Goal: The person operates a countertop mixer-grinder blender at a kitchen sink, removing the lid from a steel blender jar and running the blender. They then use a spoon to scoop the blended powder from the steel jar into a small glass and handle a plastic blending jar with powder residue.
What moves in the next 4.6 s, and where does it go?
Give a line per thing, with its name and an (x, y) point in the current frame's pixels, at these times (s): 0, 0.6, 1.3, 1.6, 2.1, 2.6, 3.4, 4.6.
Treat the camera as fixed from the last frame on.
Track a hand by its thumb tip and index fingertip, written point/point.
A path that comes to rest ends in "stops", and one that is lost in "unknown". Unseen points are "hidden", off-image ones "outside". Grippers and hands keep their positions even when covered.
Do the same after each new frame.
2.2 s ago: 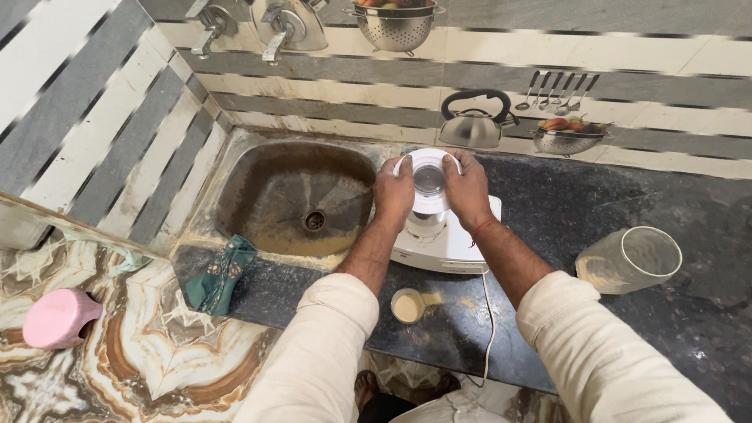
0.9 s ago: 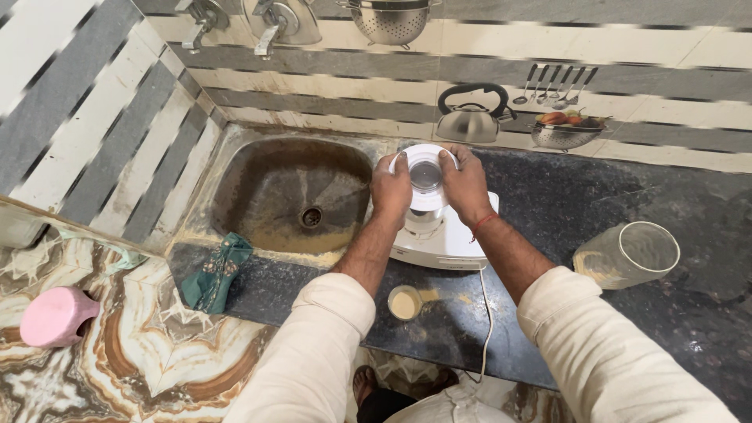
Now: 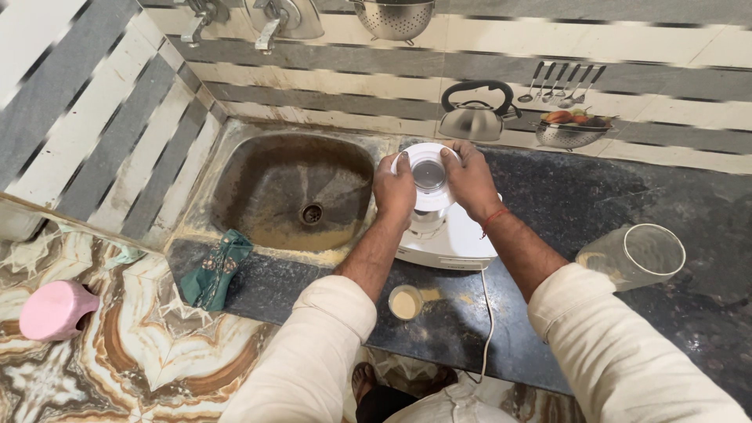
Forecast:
white round jar lid with clear centre: (428, 176) (428, 176) (308, 293) (299, 300) (293, 303) (294, 302) (245, 369) (258, 299)
steel blender jar with white base: (427, 216) (427, 213) hidden hidden hidden hidden (273, 302) (297, 301)
metal spoon: hidden (543, 318) (543, 318) (543, 318) (543, 318) (543, 318) (543, 318) (561, 311)
left hand: (404, 155)/(403, 155) (401, 160)/(401, 159) (292, 282)/(295, 278) (292, 292)/(295, 284) (294, 296)/(302, 290) (290, 300)/(301, 292) (232, 371)/(244, 351) (314, 319)/(312, 293)
right hand: (443, 150)/(438, 152) (436, 145)/(431, 148) (306, 267)/(317, 262) (298, 274)/(311, 263) (288, 273)/(306, 266) (277, 278)/(302, 269) (267, 362)/(279, 350) (558, 322)/(566, 331)

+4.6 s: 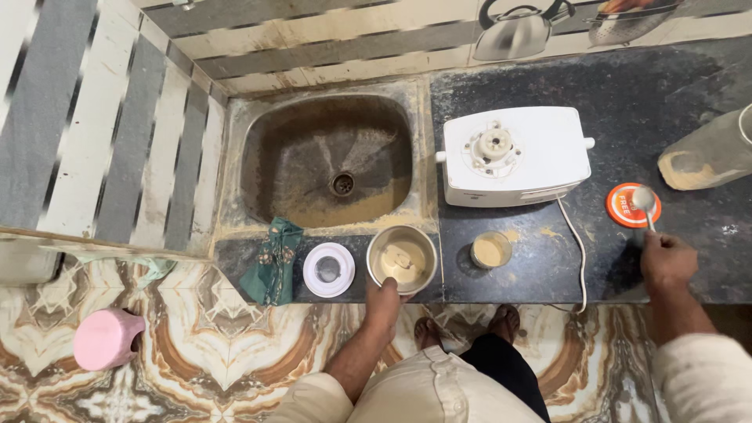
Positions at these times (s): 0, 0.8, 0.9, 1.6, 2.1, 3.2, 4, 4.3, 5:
steel blender jar with white base: (402, 260) (393, 269) (397, 269) (409, 274) (415, 274) (440, 265) (438, 260) (438, 260) (434, 271)
metal spoon: (647, 215) (441, 291) (436, 288) (437, 271) (437, 273) (459, 279) (497, 271) (514, 266) (455, 270)
left hand: (395, 279)/(382, 254) (376, 283)/(358, 252) (378, 282)/(359, 251) (388, 279)/(370, 248) (401, 297)/(392, 250) (415, 264)/(413, 233) (415, 261)/(407, 234) (416, 255)/(400, 236) (413, 289)/(402, 242)
right hand: (646, 226)/(653, 234) (464, 304)/(458, 295) (456, 298)/(451, 290) (451, 291)/(444, 273) (453, 290)/(445, 269) (472, 283)/(464, 278) (525, 287)/(513, 278) (540, 299)/(531, 273) (477, 296)/(469, 272)

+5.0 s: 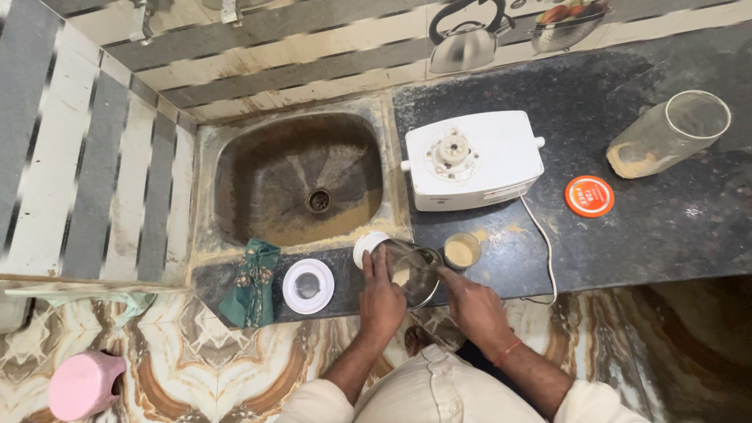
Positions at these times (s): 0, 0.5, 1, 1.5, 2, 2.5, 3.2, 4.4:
steel blender jar with white base: (403, 267) (408, 263) (412, 267) (403, 259) (411, 254) (415, 258) (409, 266) (460, 266)
metal spoon: (430, 267) (436, 288) (457, 273) (480, 261) (444, 273) (441, 284) (490, 250) (488, 229)
left hand: (393, 290)/(378, 245) (401, 289)/(391, 243) (394, 276)/(380, 241) (391, 277)/(365, 247) (405, 285)/(393, 238) (403, 281)/(390, 237) (392, 280)/(369, 254) (455, 286)/(416, 253)
right hand: (453, 289)/(444, 268) (445, 289)/(438, 282) (484, 287)/(472, 277) (509, 289)/(496, 265) (465, 289)/(457, 271) (451, 289)/(441, 279) (517, 269)/(509, 248) (487, 242)/(481, 234)

